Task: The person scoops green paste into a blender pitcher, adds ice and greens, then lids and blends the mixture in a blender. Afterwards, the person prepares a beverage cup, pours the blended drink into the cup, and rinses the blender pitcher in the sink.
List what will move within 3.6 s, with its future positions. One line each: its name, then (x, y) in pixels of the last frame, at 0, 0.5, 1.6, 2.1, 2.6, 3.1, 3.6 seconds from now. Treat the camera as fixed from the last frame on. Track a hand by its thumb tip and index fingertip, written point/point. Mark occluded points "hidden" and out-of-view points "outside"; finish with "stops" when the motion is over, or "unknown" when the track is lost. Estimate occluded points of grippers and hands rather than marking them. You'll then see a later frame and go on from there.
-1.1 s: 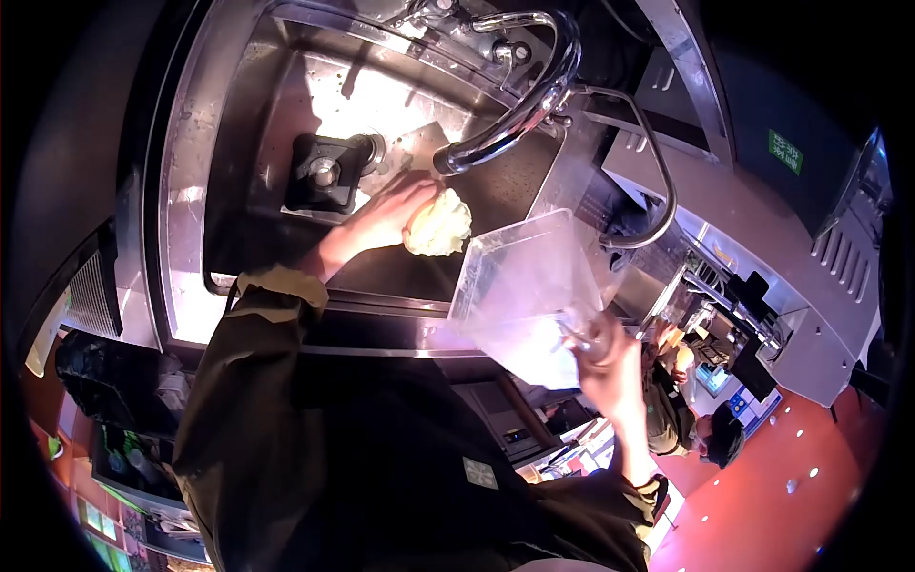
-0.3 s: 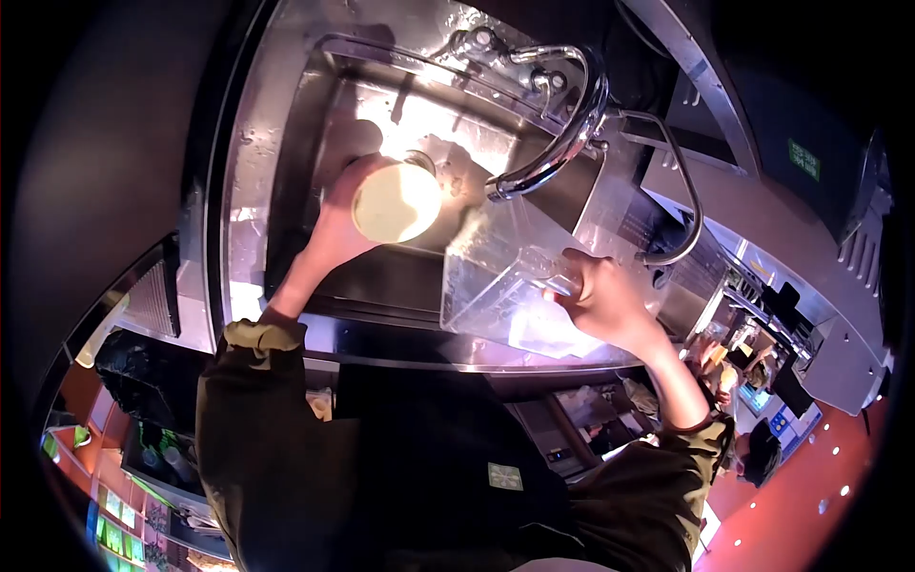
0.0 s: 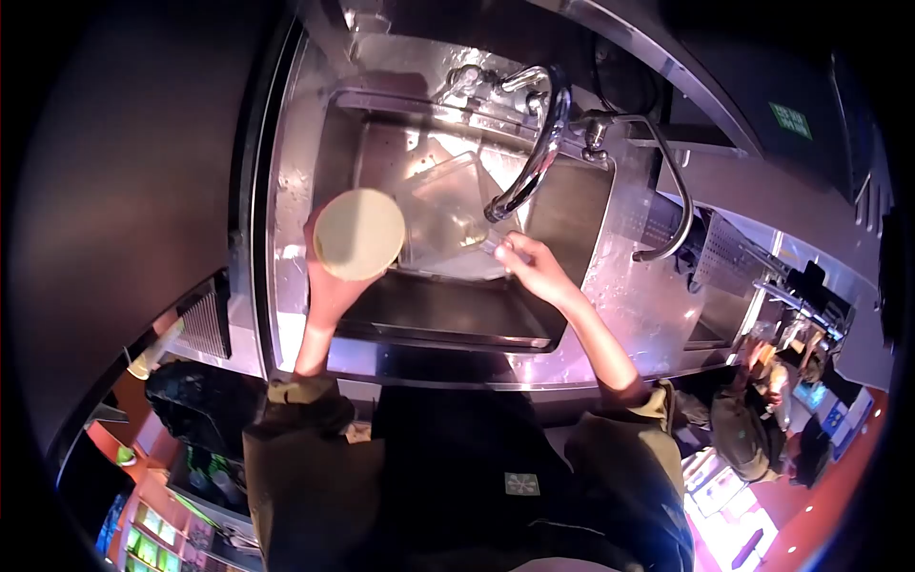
clear blender pitcher: (446, 217) (488, 199) (441, 205) stops
paper cup of green drink: (359, 235) (370, 275) (542, 332) (567, 327) (520, 314) (399, 312) (362, 286)
left hand: (388, 255)/(333, 206) (404, 303)/(347, 251) (528, 383)/(549, 299) (469, 198)/(483, 190) (469, 292)/(505, 278) (430, 337)/(390, 278) (405, 306)/(339, 262)
right hand: (497, 255)/(504, 254) (474, 254)/(470, 239) (503, 365)/(543, 287) (529, 368)/(548, 322) (483, 335)/(523, 287) (433, 329)/(445, 283) (442, 248)/(412, 232)

